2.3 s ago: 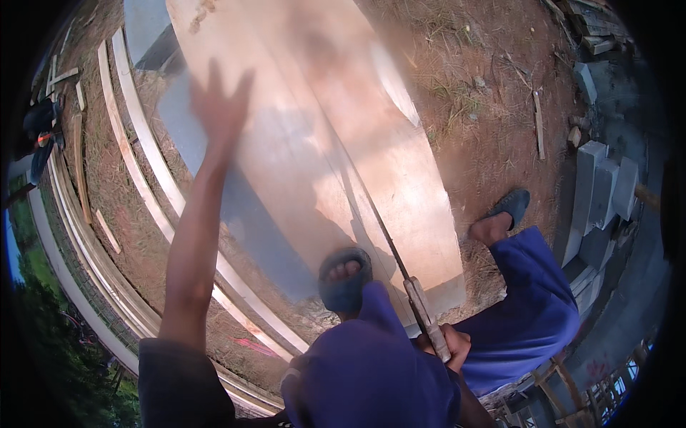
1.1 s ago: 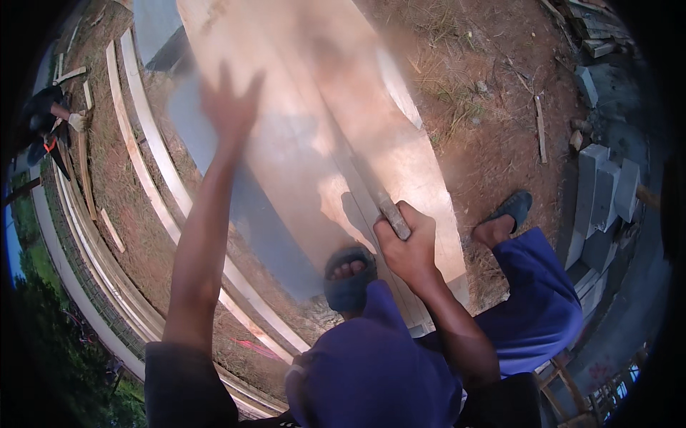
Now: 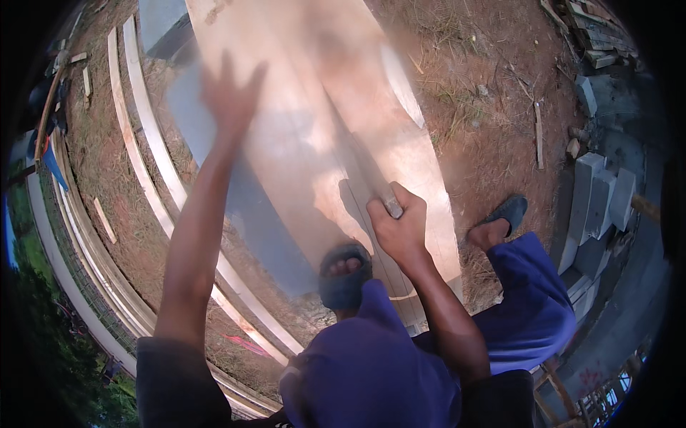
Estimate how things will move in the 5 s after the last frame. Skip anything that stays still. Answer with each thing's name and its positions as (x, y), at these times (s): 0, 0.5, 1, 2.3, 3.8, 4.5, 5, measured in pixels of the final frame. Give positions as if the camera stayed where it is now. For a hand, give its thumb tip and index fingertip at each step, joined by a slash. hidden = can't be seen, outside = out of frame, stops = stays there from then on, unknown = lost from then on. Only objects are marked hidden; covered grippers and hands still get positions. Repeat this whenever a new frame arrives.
hand saw with wooden handle: (362, 163) (364, 163) (363, 170) (391, 232) (337, 138) (326, 132) (328, 130)
right hand: (381, 218)/(387, 230) (380, 217)/(386, 226) (380, 225)/(384, 232) (417, 307)/(425, 317) (344, 173)/(352, 175) (341, 187)/(346, 172) (338, 183)/(343, 173)

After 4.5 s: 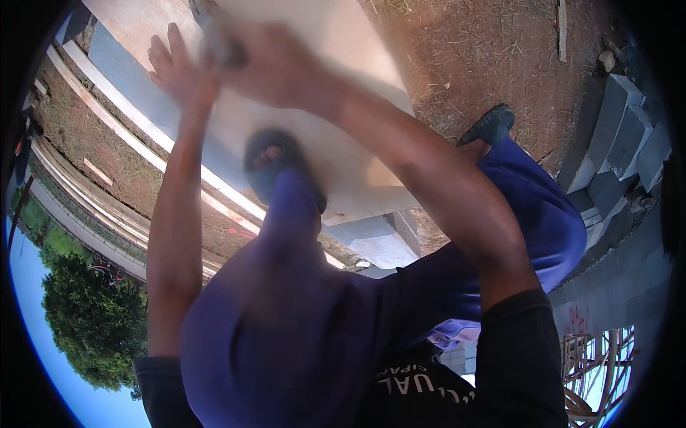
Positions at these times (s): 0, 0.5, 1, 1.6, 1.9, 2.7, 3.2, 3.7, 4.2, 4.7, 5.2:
hand saw with wooden handle: (206, 19) (206, 15) (235, 38) (253, 48) stops
wide pale wooden board: (268, 43) (268, 43) (268, 43) (292, 73) (303, 76) (315, 98) (324, 114) (319, 110) (316, 115) (313, 111) (312, 95)
left hand: (219, 43)/(174, 24) (216, 43)/(173, 25) (209, 30)/(170, 20) (220, 97)/(180, 94) (235, 107)/(193, 105) (235, 105)/(193, 103) (235, 94)/(199, 83) (227, 95)/(195, 84) (224, 106)/(198, 93) stops
right hand: (221, 76)/(234, 54) (215, 73)/(234, 56) (273, 83)/(301, 21) (405, 134)/(422, 136) (397, 136)/(412, 146) (404, 124)/(422, 138) (413, 123)/(434, 134) (410, 116)/(434, 125) (408, 122)/(433, 134) (408, 125)/(431, 135) (413, 116)/(437, 123)

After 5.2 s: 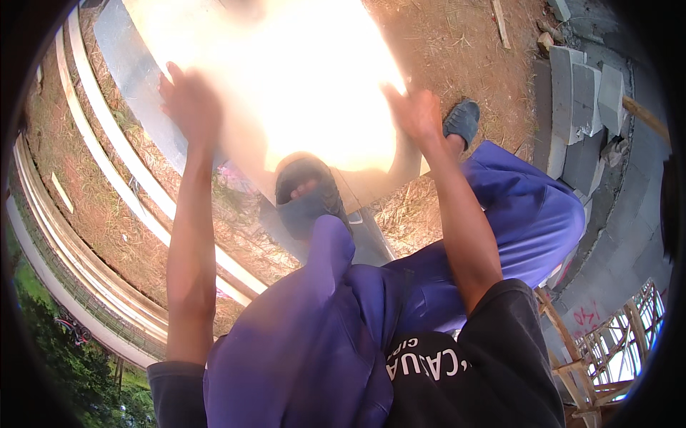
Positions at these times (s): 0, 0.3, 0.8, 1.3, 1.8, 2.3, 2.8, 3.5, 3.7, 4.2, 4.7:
hand saw with wooden handle: (242, 5) (242, 5) outside (302, 61) (311, 66) (307, 66) (265, 22) outside (270, 23) (241, 2) outside
wide pale wooden board: (279, 53) (240, 18) (220, 9) stops
left hand: (193, 74)/(171, 66) (194, 85)/(173, 79) (192, 7)/(167, 4) (199, 8)/(169, 2) (187, 8)/(168, 1) (191, 9)/(167, 1) (195, 10)/(162, 9) (201, 12)/(166, 11) (197, 9)/(161, 10) (203, 13)/(162, 12) (203, 11)/(162, 10)
right hand: (378, 86)/(402, 103) (364, 43)/(387, 30) outside (350, 166)/(368, 116) (362, 216)/(393, 159) (366, 203)/(382, 148) (306, 97)/(325, 55) (254, 14)/(265, 13) (307, 80)/(317, 60) (273, 29)/(285, 25) (265, 8)/(276, 13)

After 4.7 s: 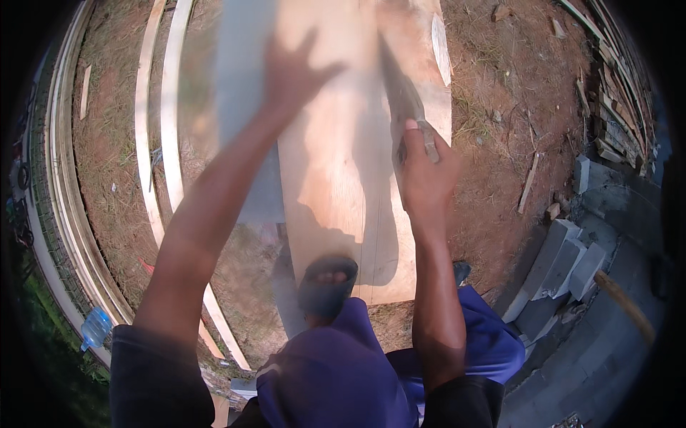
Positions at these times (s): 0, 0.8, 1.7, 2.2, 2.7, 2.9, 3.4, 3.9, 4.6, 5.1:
hand saw with wooden handle: (400, 94) (424, 191) (401, 122) (403, 104) (405, 91) (419, 215) (412, 227) (413, 203) (403, 194) (412, 212)
right hand: (411, 142)/(408, 141) (434, 264)/(434, 243) (420, 185)/(415, 178) (417, 153)/(412, 153) (405, 132)/(407, 127) (415, 288)/(430, 259) (408, 290)/(422, 262) (414, 268)/(423, 243) (404, 252)/(415, 228) (407, 279)/(420, 252)

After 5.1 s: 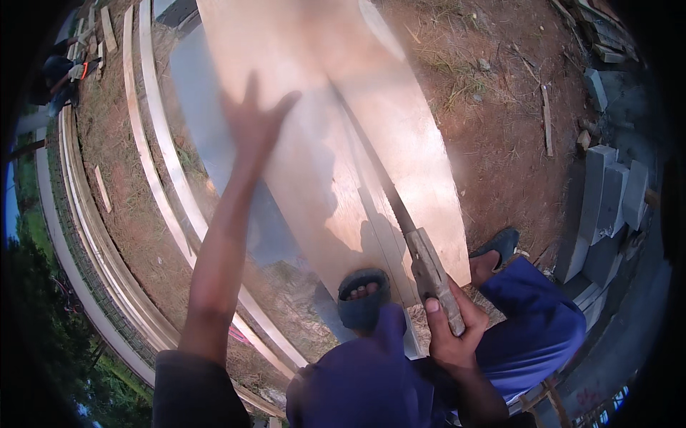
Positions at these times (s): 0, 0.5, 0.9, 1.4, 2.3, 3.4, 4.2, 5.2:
hand saw with wooden handle: (399, 210) (405, 227) (379, 166) (367, 138) (367, 146) (364, 122) (358, 129) (362, 186)
left hand: (294, 101)/(248, 78) (296, 100)/(250, 78) (293, 100)/(247, 79) (292, 100)/(246, 78) (294, 101)/(247, 77) (294, 101)/(247, 78) (292, 96)/(247, 78) (276, 91)/(248, 76)
right hand: (413, 280)/(422, 247) (427, 307)/(438, 272) (400, 229)/(407, 201) (381, 181)/(389, 163) (385, 190)/(390, 172) (380, 175)/(385, 164) (358, 153)/(368, 162) (387, 278)/(396, 288)

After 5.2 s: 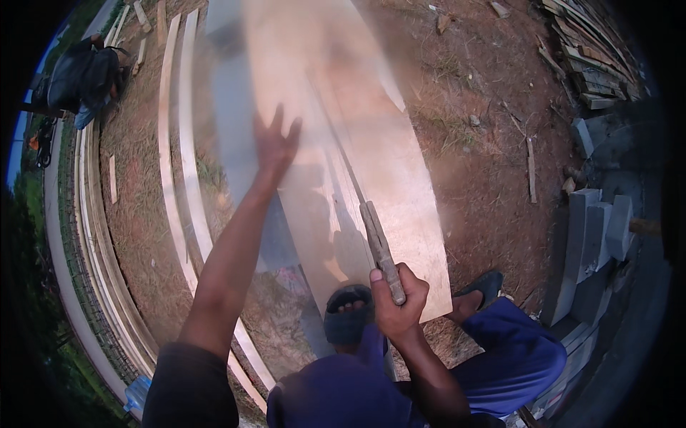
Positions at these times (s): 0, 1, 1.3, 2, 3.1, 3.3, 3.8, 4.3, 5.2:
hand saw with wooden handle: (360, 198) (266, 180) (379, 182) (356, 155) (360, 163) (332, 77) (330, 98) (332, 124) (351, 164)
left hand: (299, 122)/(278, 105) (298, 109)/(280, 93) (298, 106)/(280, 90) (298, 108)/(282, 94) (297, 108)/(282, 95) (304, 100)/(288, 87) (299, 101)/(285, 87) (298, 104)/(293, 86) (299, 103)/(294, 85)
right hand: (374, 276)/(380, 289) (308, 253)/(334, 271) (403, 275)/(408, 291) (372, 220)/(368, 226) (375, 224)/(368, 227) (340, 109)/(342, 122) (338, 130)/(341, 144) (338, 167)/(343, 182) (363, 220)/(364, 232)

